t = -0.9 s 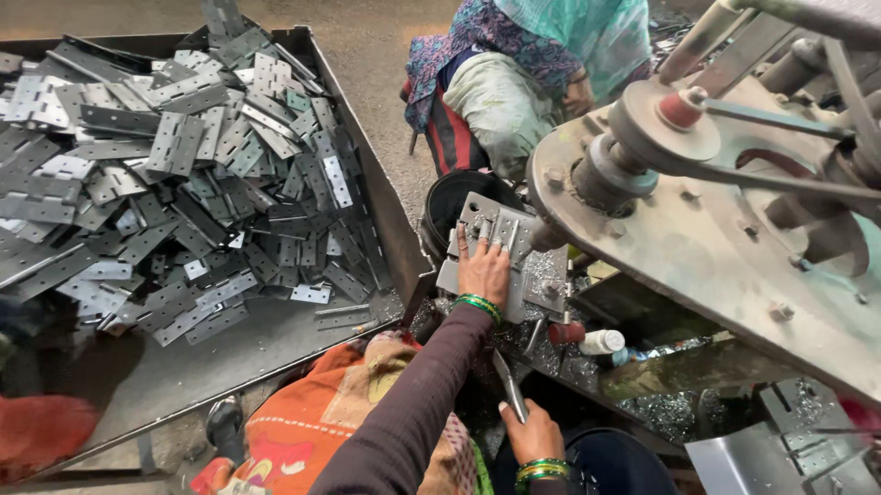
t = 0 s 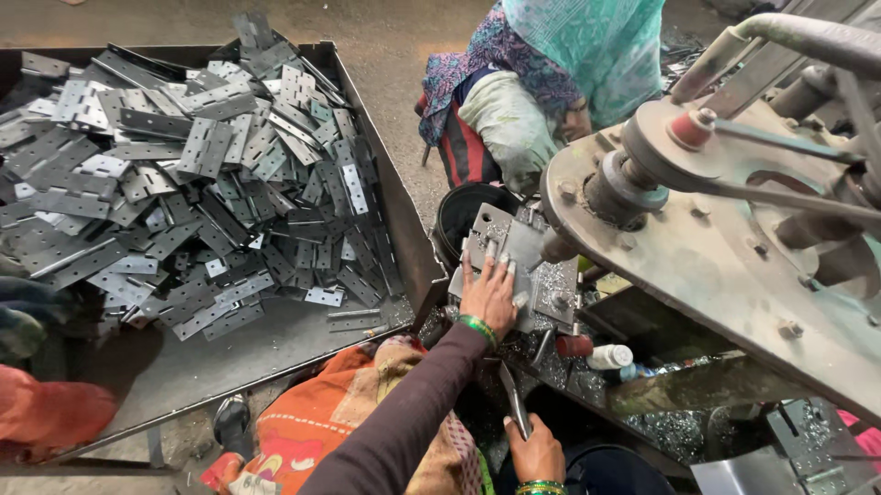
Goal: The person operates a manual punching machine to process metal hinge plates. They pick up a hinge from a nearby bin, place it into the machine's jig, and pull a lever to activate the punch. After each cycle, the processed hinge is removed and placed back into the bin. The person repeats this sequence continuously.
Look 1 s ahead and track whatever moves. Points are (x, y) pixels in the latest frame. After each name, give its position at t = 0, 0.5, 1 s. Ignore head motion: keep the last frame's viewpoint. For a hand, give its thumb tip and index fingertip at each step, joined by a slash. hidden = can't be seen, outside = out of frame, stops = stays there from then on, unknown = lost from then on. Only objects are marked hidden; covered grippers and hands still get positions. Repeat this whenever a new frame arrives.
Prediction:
left hand: (520, 296)/(510, 264) (377, 376)/(391, 356) (362, 358)/(396, 360)
right hand: (506, 419)/(519, 428) (481, 416)/(506, 392) (398, 382)/(409, 366)

